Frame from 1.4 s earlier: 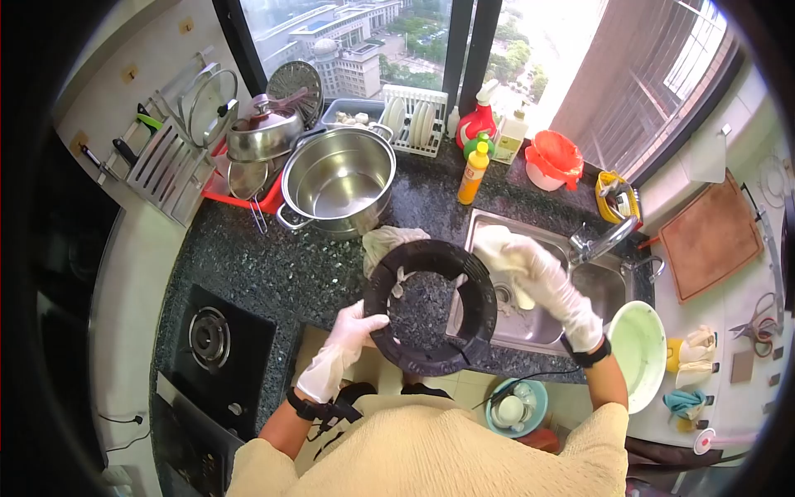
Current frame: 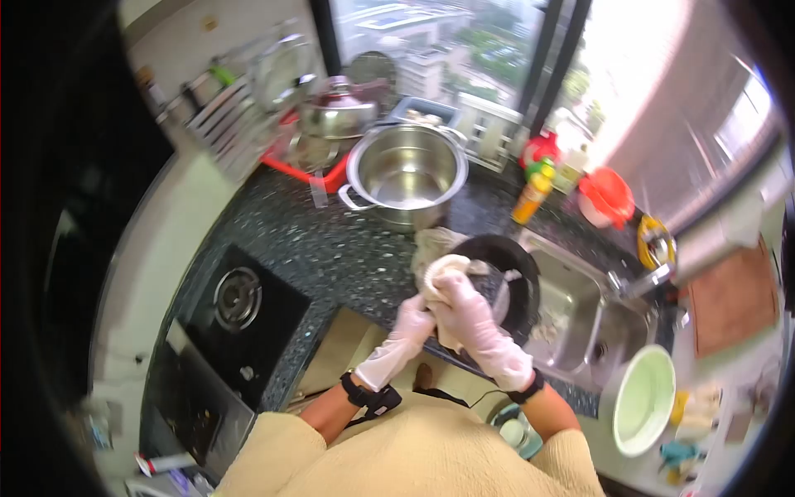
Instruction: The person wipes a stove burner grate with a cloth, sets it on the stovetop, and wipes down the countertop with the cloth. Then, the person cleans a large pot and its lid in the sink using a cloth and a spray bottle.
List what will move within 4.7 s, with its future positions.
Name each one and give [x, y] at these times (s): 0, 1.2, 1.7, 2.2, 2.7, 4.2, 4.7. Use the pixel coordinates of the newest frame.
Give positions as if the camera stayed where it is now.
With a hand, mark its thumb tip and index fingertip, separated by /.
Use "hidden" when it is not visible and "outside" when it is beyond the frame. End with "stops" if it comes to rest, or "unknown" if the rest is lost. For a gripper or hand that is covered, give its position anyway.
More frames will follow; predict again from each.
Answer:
black round burner grate: [487, 296] [198, 298] [204, 295] [208, 295] [207, 297] [213, 296] [217, 295]
small white cloth: [445, 283] [247, 310] [246, 312] [248, 313] [246, 313] [252, 305] [259, 306]
left hand: [444, 309]/[447, 297] [196, 330]/[193, 323] [195, 322]/[195, 316] [199, 323]/[199, 315] [200, 323]/[199, 317] [208, 323]/[207, 317] [211, 323]/[211, 319]
right hand: [432, 303]/[436, 287] [228, 284]/[239, 288] [232, 294]/[238, 297] [236, 295]/[240, 299] [234, 294]/[238, 298] [240, 289]/[244, 291] [247, 291]/[252, 293]

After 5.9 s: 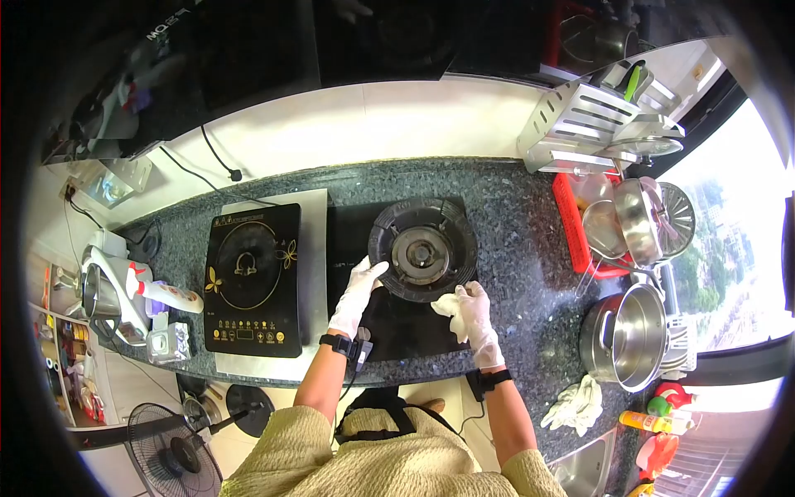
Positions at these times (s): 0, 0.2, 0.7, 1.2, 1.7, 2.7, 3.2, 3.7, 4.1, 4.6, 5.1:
left hand: [386, 265]/[389, 253] [387, 263]/[389, 252] [386, 266]/[388, 253] [385, 269]/[386, 255] [384, 267]/[386, 255] [377, 268]/[378, 278] [380, 268]/[379, 280] [375, 253]/[370, 264] [376, 250]/[369, 253] stops

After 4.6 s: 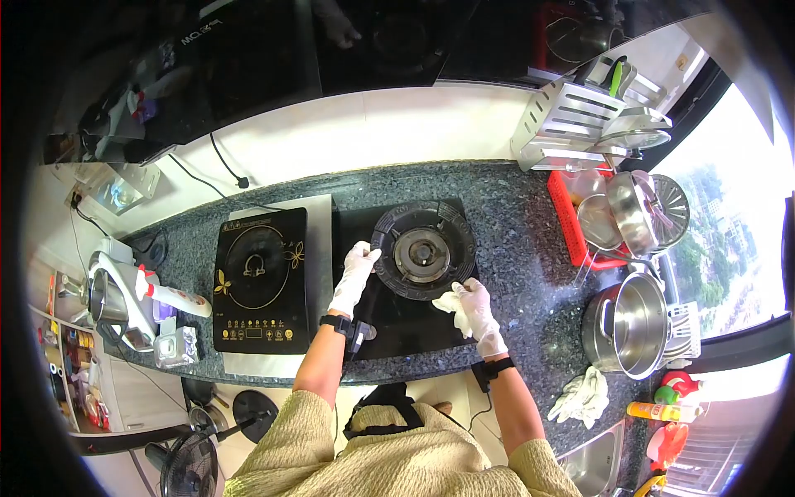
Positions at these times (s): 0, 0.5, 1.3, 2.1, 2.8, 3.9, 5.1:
small white cloth: [453, 309] [453, 310] [470, 301] [514, 414] [531, 457] [592, 476] outside
left hand: [379, 252]/[373, 255] [379, 251]/[373, 253] [379, 227]/[372, 233] [429, 357]/[430, 354] [489, 432]/[484, 429] [602, 467]/[606, 464] [616, 482]/[615, 483]
right hand: [454, 284]/[456, 288] [453, 282]/[454, 289] [471, 270]/[468, 279] [543, 397]/[528, 402] [556, 445]/[540, 443] [580, 485]/[587, 483] outside

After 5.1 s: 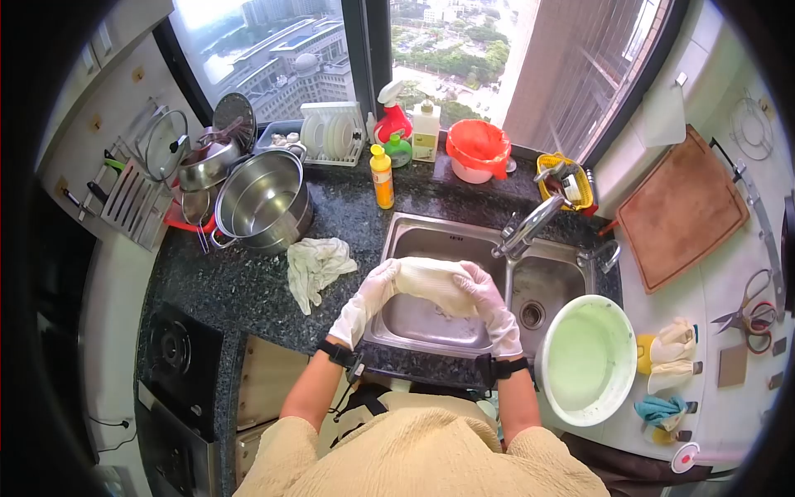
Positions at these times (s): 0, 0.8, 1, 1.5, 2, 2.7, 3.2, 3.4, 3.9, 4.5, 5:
small white cloth: [434, 282] [363, 332] [297, 346] [203, 328] [195, 313] [168, 292] [161, 282] [173, 270] [150, 279] [167, 266] [182, 256]
left hand: [396, 263]/[409, 261] [360, 332]/[366, 324] [275, 345]/[276, 341] [194, 341]/[188, 338] [220, 398]/[224, 397] [210, 386]/[215, 385] [201, 382]/[203, 380] [189, 379]/[192, 378] [207, 399]/[208, 396] unknown
right hand: [458, 275]/[453, 267] [400, 317]/[394, 304] [312, 315]/[306, 303] [194, 303]/[191, 297] [194, 335]/[188, 323] [166, 309]/[160, 303] [157, 295]/[154, 286] [166, 275]/[165, 265] [145, 276]/[142, 272] unknown

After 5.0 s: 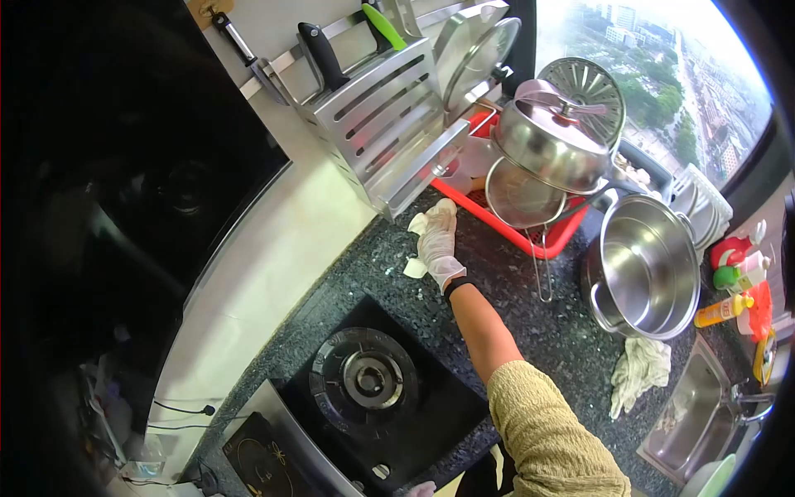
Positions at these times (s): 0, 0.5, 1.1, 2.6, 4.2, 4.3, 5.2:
small white cloth: [426, 239] [513, 313] [466, 361] [582, 360] [694, 353] [695, 379] [660, 464]
large crumpled grey-white rag: [640, 372] [640, 372] [640, 372] [661, 370] [614, 422] [605, 420] [616, 422]
left hand: [430, 492]/[429, 486] outside/[434, 491] outside/[445, 493] [670, 361]/[676, 351] [622, 432]/[632, 415] [608, 424]/[619, 406] [619, 423]/[626, 403]
right hand: [428, 232]/[436, 213] [516, 316]/[527, 289] [470, 376]/[467, 367] [584, 381]/[584, 366] [688, 367]/[694, 354] [692, 387]/[697, 374] [654, 477]/[664, 467]

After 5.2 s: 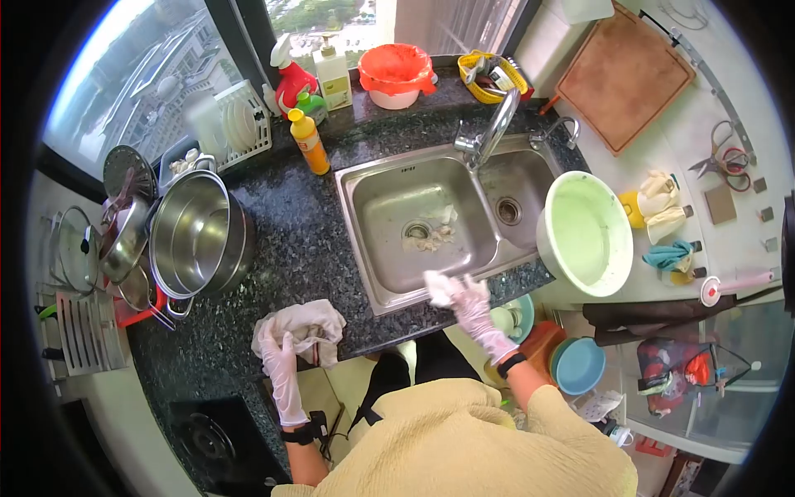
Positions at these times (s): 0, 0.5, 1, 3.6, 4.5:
small white cloth: [441, 288] [456, 275] [371, 255] [444, 194] [445, 196]
left hand: [287, 335]/[272, 320] [298, 343]/[282, 330] [301, 353]/[288, 342] [426, 195]/[436, 196] [439, 198]/[443, 191]
right hand: [454, 301]/[449, 285] [457, 280]/[449, 275] [370, 259]/[369, 252] [438, 189]/[434, 195] [442, 182]/[438, 185]

